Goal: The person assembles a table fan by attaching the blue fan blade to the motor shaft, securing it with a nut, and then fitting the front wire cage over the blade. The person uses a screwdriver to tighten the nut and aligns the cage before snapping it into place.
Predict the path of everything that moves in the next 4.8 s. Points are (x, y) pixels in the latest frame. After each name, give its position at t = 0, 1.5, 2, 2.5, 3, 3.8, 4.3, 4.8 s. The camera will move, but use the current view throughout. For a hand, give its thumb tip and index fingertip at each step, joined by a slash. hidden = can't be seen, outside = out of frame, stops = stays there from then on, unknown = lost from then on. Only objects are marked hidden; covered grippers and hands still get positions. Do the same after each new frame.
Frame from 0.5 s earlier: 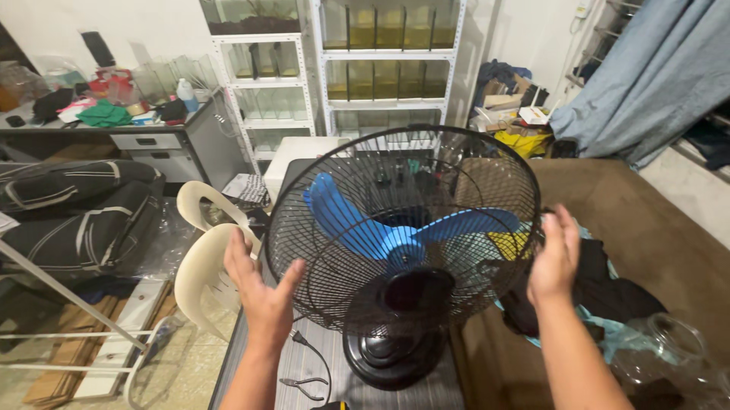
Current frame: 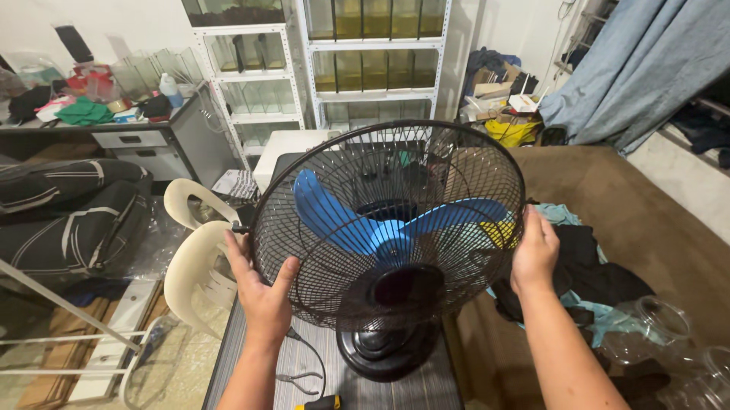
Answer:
left hand: (296, 260)/(229, 232) (248, 232)/(253, 218) (250, 233)/(275, 226) (304, 322)/(313, 320) (321, 318)/(333, 303) (254, 299)/(274, 279) (402, 190)/(355, 118) (401, 192)/(353, 125)
right hand: (533, 211)/(523, 204) (549, 209)/(537, 197) (546, 201)/(534, 198) (512, 274)/(493, 267) (471, 285)/(451, 280) (486, 290)/(454, 285) (482, 290)/(457, 281) (484, 292)/(464, 285)

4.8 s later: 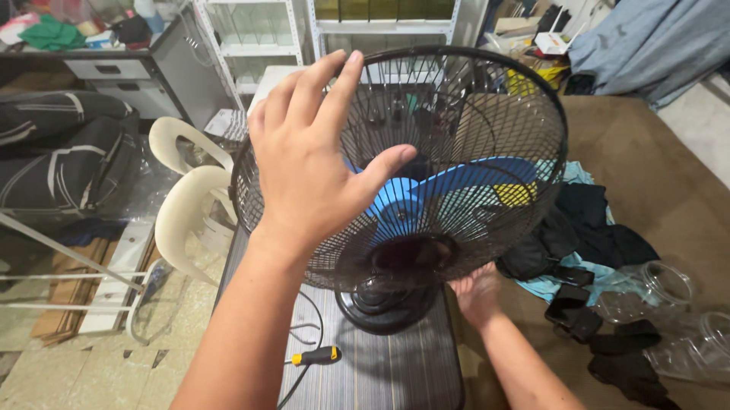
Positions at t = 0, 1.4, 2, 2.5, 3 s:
left hand: (410, 149)/(350, 56) (368, 251)/(301, 173) (352, 244)/(295, 166) (350, 242)/(291, 164) unknown
right hand: (487, 253)/(466, 246) (488, 220)/(541, 155) (464, 225)/(515, 165) (459, 227)/(513, 165) (458, 229)/(510, 167)

